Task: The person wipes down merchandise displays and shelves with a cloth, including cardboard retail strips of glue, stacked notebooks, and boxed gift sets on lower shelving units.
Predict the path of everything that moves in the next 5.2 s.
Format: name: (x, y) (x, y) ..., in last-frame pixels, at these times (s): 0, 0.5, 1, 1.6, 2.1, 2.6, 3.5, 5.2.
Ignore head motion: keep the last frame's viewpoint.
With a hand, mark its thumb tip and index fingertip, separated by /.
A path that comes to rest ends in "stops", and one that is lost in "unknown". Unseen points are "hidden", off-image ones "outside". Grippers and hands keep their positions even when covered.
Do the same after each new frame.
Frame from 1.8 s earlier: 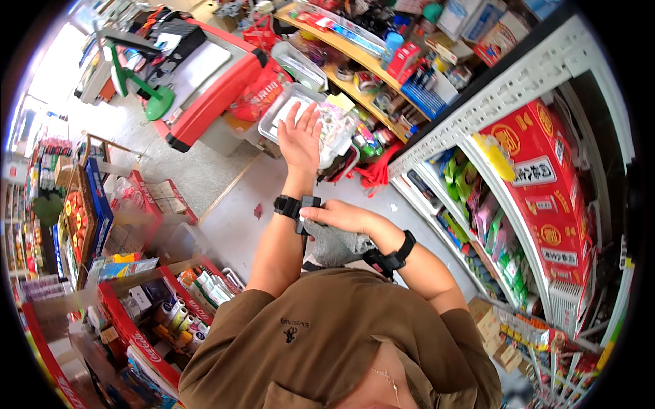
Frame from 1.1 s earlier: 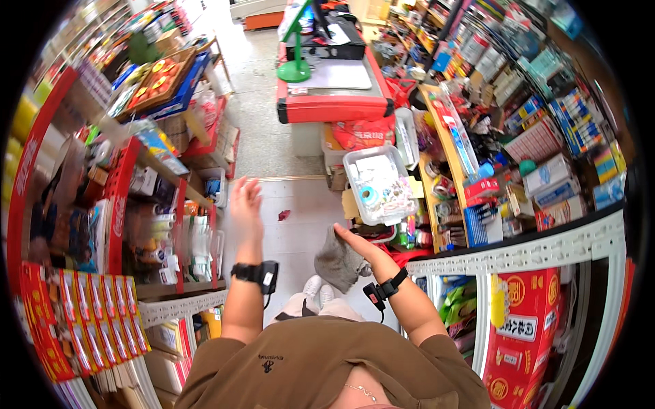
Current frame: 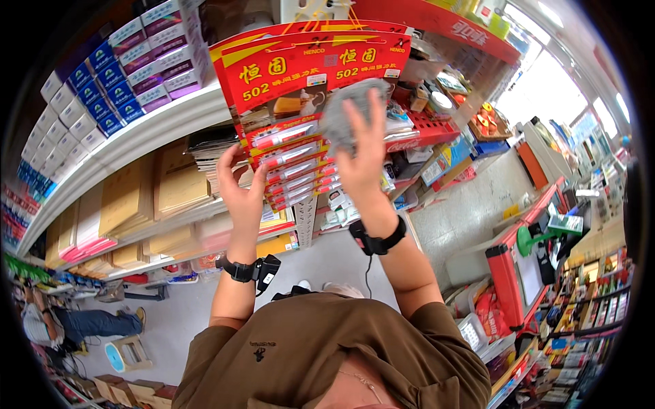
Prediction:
gray cleaning cloth: (350, 112) (351, 124) (294, 137) (317, 80) (277, 99) (368, 103) (289, 176) (386, 190)
red and yellow super glue display cards: (307, 112) (301, 112) (303, 110) (298, 110) (300, 107) (301, 111) (300, 116) (316, 151)
left hand: (262, 166)/(236, 147) (255, 158)/(239, 149) (250, 155)/(247, 151) (250, 153)/(244, 153) (248, 158)/(248, 158) (249, 159)/(251, 156) (262, 180)/(258, 167) (295, 232)/(292, 220)
right hand: (342, 144)/(342, 107) (347, 153)/(338, 121) (311, 161)/(278, 137) (325, 114)/(306, 68) (288, 128)/(245, 108) (371, 127)/(365, 89) (303, 191)/(276, 181) (383, 206)/(384, 183)

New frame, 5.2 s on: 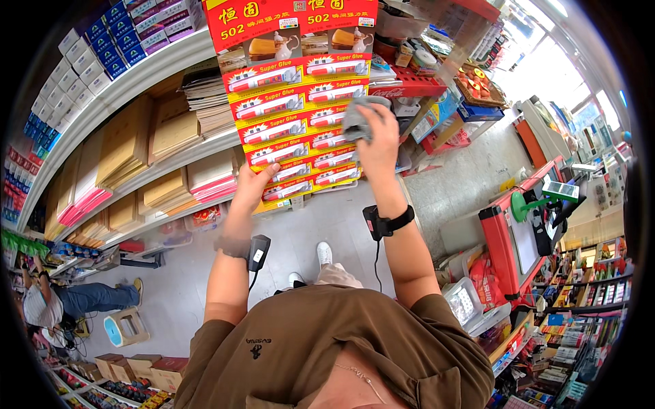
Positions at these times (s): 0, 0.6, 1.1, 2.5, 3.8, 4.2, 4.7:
gray cleaning cloth: (361, 119) (361, 142) (382, 156) (296, 188) (366, 182) (292, 209) (353, 202)
left hand: (277, 164)/(275, 155) (280, 165)/(278, 155) (276, 176)/(279, 164) (287, 187)/(287, 170) (270, 185)/(275, 172) stops
right hand: (360, 136)/(358, 110) (367, 156)/(361, 133) (374, 147)/(380, 140) (307, 196)/(293, 178) (370, 198)/(369, 176) (302, 226)/(296, 204) (356, 215)/(352, 196)

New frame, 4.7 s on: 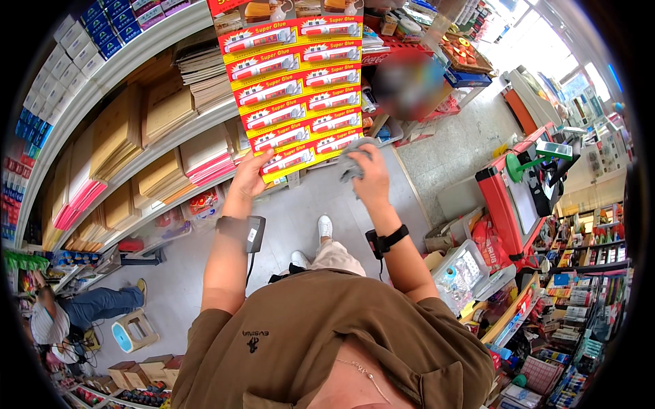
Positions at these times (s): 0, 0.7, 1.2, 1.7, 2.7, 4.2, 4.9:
gray cleaning cloth: (354, 161) (357, 131) (289, 14) outside outside (337, 53) (304, 94)
red and yellow super glue display cards: (297, 59) (303, 55) (293, 40) (286, 33) (292, 35) (296, 34) (303, 33)
left hand: (270, 149)/(275, 138) (272, 136)/(276, 133) (273, 135)/(275, 134) (268, 131)/(271, 130) (267, 130)/(270, 130) (271, 124)/(274, 122) (280, 119)/(285, 120)
right hand: (358, 174)/(353, 155) (356, 130)/(356, 110) (282, 37)/outside (296, 8)/outside (307, 6)/outside (338, 69)/(333, 39) (314, 109)/(296, 86)

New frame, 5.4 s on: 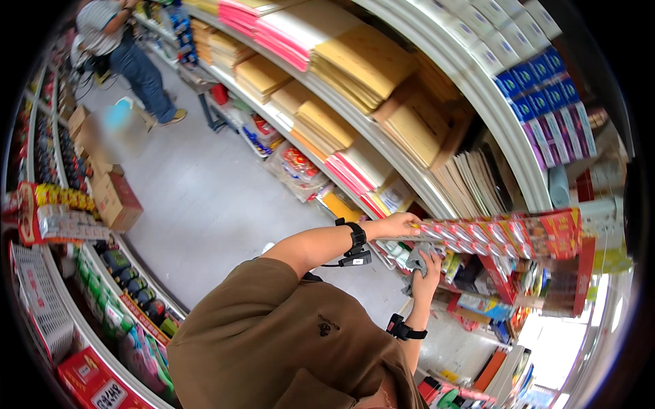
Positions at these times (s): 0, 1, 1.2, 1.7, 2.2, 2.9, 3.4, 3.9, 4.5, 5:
gray cleaning cloth: (419, 262) (198, 295) (172, 333) (131, 382) outside (72, 386) outside (42, 331) (20, 267) hidden
left hand: (418, 233)/(419, 226) (164, 367)/(157, 363) (167, 406)/(160, 405) outside outside outside outside outside (51, 340)/(45, 341) (50, 334)/(48, 338)
right hand: (419, 272)/(422, 253) (193, 294)/(185, 286) (166, 334)/(159, 327) (128, 381)/(120, 382) outside (76, 381)/(72, 387) (92, 405)/outside (47, 321)/(42, 332) unknown

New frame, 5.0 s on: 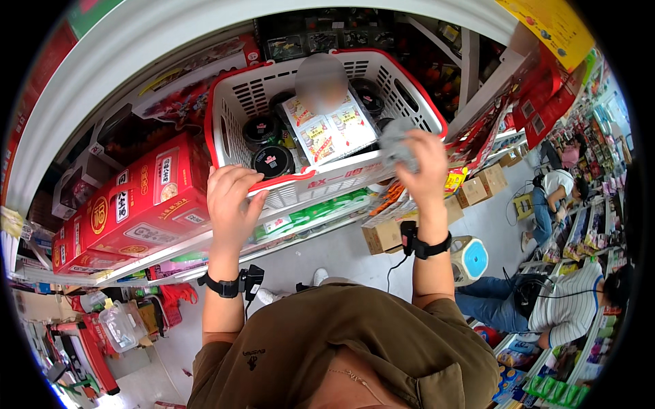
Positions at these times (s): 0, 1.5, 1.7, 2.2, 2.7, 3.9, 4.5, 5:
gray cleaning cloth: (399, 144) (433, 122) (443, 130) (437, 137) (274, 174) (167, 156) (163, 177) (173, 174)
left hand: (265, 191)/(259, 179) (250, 173)/(203, 145) (259, 164)/(203, 131) (339, 189)/(350, 137) (211, 190)/(211, 169) (128, 234)/(117, 217) (129, 237)/(119, 219) (96, 261)/(87, 247)
right hand: (400, 160)/(406, 143) (437, 123)/(439, 110) (454, 129)/(450, 122) (447, 138)/(446, 125) (296, 203)/(273, 189) (164, 178)/(165, 149) (167, 208)/(154, 179) (182, 196)/(174, 170)

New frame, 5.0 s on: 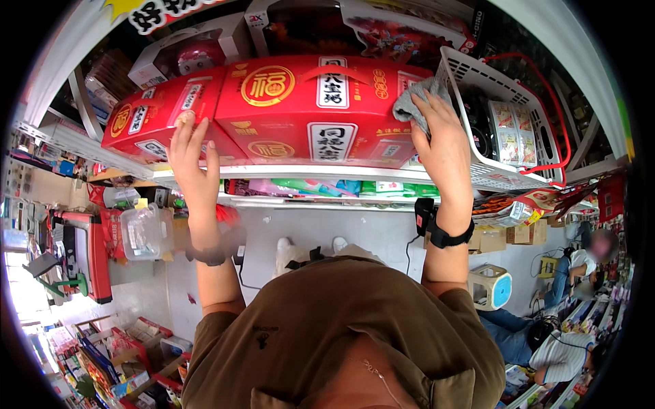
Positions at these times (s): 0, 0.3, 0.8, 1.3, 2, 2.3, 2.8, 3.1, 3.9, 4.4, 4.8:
gray cleaning cloth: (418, 101) (356, 109) (296, 93) (182, 112) (118, 129) (154, 97) (254, 64) (318, 63) (438, 109) (393, 143) (291, 175)
left hand: (209, 143)/(206, 120) (210, 146)/(213, 124) (186, 148)/(188, 134) (134, 155)/(119, 139) (111, 198)/(96, 184) (120, 180)/(107, 164) (146, 141)/(137, 120) (172, 131)/(171, 111) (229, 125)/(228, 102) (146, 140)/(145, 124) (121, 163)/(120, 149)
right hand: (418, 126)/(421, 98) (343, 132)/(345, 103) (283, 112)/(285, 92) (178, 138)/(173, 118) (116, 152)/(115, 144) (156, 97)/(160, 97) (263, 78)/(253, 62) (326, 75)/(318, 57) (444, 126)/(442, 98) (380, 143)/(422, 133) (286, 192)/(289, 167)

